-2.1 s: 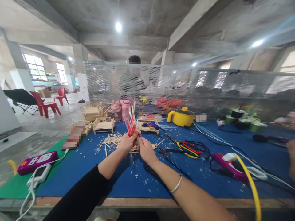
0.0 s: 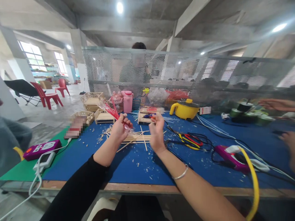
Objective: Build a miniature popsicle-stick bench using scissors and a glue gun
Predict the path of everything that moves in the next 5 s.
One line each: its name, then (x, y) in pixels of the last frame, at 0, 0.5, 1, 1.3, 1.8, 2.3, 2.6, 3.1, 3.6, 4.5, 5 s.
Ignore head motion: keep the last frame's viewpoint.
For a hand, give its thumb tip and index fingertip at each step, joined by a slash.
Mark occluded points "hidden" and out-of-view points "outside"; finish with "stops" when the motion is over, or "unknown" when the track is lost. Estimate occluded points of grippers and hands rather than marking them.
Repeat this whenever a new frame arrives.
bunch of red and clear plastic chopstick sleeves: (115, 115) (136, 117) (143, 118) (146, 124) (131, 116) (132, 115) (144, 122) (147, 133) (143, 120) (140, 127) (133, 123)
left hand: (124, 113)/(126, 116) (147, 128)/(144, 131) (134, 119)/(132, 128) (137, 124)/(133, 132) (130, 119)/(129, 126) (131, 117)/(130, 126) (140, 123)/(138, 133) (142, 126)/(136, 135) (140, 122)/(134, 133) (137, 126)/(136, 127) unknown
right hand: (153, 122)/(157, 113) (138, 125)/(139, 118) (161, 111)/(158, 115) (165, 111)/(158, 114) (157, 115)/(155, 123) (153, 118)/(154, 128) (154, 117)/(150, 124) (143, 125)/(140, 133) (140, 127)/(137, 132) (137, 133)/(137, 132) (137, 133)/(136, 129)

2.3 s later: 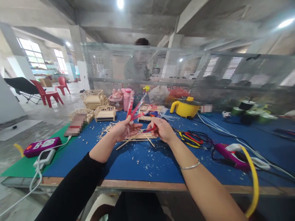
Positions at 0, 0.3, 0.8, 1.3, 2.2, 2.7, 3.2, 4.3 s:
bunch of red and clear plastic chopstick sleeves: (132, 113) (143, 120) (147, 131) (143, 118) (139, 125) (133, 121) (151, 124) (134, 116)
left hand: (131, 115)/(130, 124) (140, 121)/(138, 131) (142, 123)/(136, 133) (140, 119)/(134, 131) (137, 124)/(136, 125) unknown
right hand: (153, 116)/(154, 126) (154, 115)/(150, 121) (142, 122)/(140, 131) (140, 125)/(137, 130) (137, 131)/(137, 130) (137, 131)/(136, 127) (145, 121)/(137, 123) (139, 127)/(138, 122)

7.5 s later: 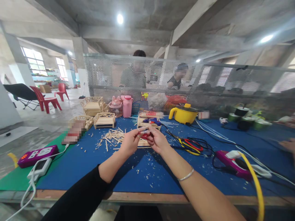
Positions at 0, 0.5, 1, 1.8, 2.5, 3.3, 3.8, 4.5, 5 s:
bunch of red and clear plastic chopstick sleeves: (144, 133) (142, 136) (140, 136) (137, 136) (122, 131) (129, 140) (135, 134) (137, 136) (141, 135)
left hand: (142, 132)/(146, 128) (143, 135)/(141, 123) (147, 139)/(144, 126) (139, 126)/(139, 128) (119, 122)/(115, 123) (129, 124)/(129, 129) (129, 122)/(129, 128) (134, 122)/(138, 125) (137, 125)/(140, 132)
right hand: (147, 126)/(147, 130) (144, 127)/(142, 133) (144, 134)/(143, 131) (140, 132)/(139, 132) (135, 138)/(138, 143) (131, 156)/(134, 162) (143, 130)/(140, 136) (138, 144)/(145, 150) (143, 134)/(144, 135)

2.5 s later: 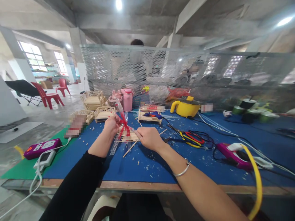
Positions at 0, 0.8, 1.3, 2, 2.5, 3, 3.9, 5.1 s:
bunch of red and clear plastic chopstick sleeves: (123, 125) (129, 133) (135, 127) (137, 129) (141, 128) (138, 130) (145, 118) (139, 122)
left hand: (119, 116)/(115, 117) (129, 118)/(129, 123) (129, 116)/(129, 122) (134, 116)/(138, 119) (136, 118)/(140, 125) (124, 114)/(133, 119) (142, 124)/(142, 122) (139, 120)/(138, 123)
right hand: (135, 132)/(139, 136) (131, 148)/(134, 154) (143, 123)/(140, 129) (138, 137)/(144, 143) (143, 127)/(144, 128) (138, 130)/(138, 127) (140, 130)/(140, 125) (143, 132)/(138, 128)

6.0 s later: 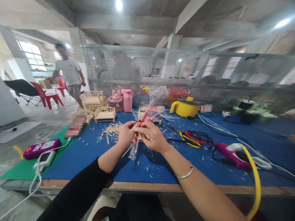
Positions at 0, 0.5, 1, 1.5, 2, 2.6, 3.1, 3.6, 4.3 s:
bunch of red and clear plastic chopstick sleeves: (141, 125) (143, 128) (144, 129) (143, 120) (142, 126) (143, 128) (149, 132) (150, 135) (153, 133)
left hand: (140, 124)/(139, 124) (141, 125)/(140, 127) (142, 123)/(139, 124) (141, 123)/(138, 123) (139, 125)/(138, 126) (140, 127)/(138, 128) (143, 126)/(144, 127) (145, 127)/(144, 126) (146, 129)/(143, 129)
right hand: (142, 132)/(133, 129) (143, 134)/(142, 135) (144, 129)/(139, 121) (143, 131)/(137, 129) (145, 133)/(138, 133) (138, 139)/(137, 140) (143, 122)/(143, 122) (144, 122)/(143, 124) (149, 120)/(145, 123)

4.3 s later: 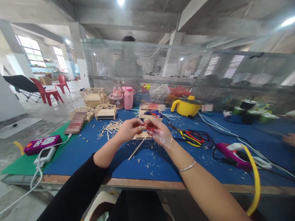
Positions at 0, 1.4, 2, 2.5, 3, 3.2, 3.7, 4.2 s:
bunch of red and clear plastic chopstick sleeves: (154, 131) (143, 118) (62, 109) hidden hidden hidden hidden hidden
long wooden stick: (137, 148) (137, 148) (137, 148) (137, 148) (137, 148) (129, 141) (146, 138) (144, 138)
left hand: (147, 127)/(144, 127) (133, 113)/(133, 117) (60, 116)/(61, 117) unknown
right hand: (151, 118)/(147, 121) (155, 117)/(156, 119) (147, 124)/(147, 117) (143, 129)/(141, 126) (144, 141)/(138, 140) (138, 140)/(137, 141) (164, 133)/(166, 136) (166, 143)/(172, 144)

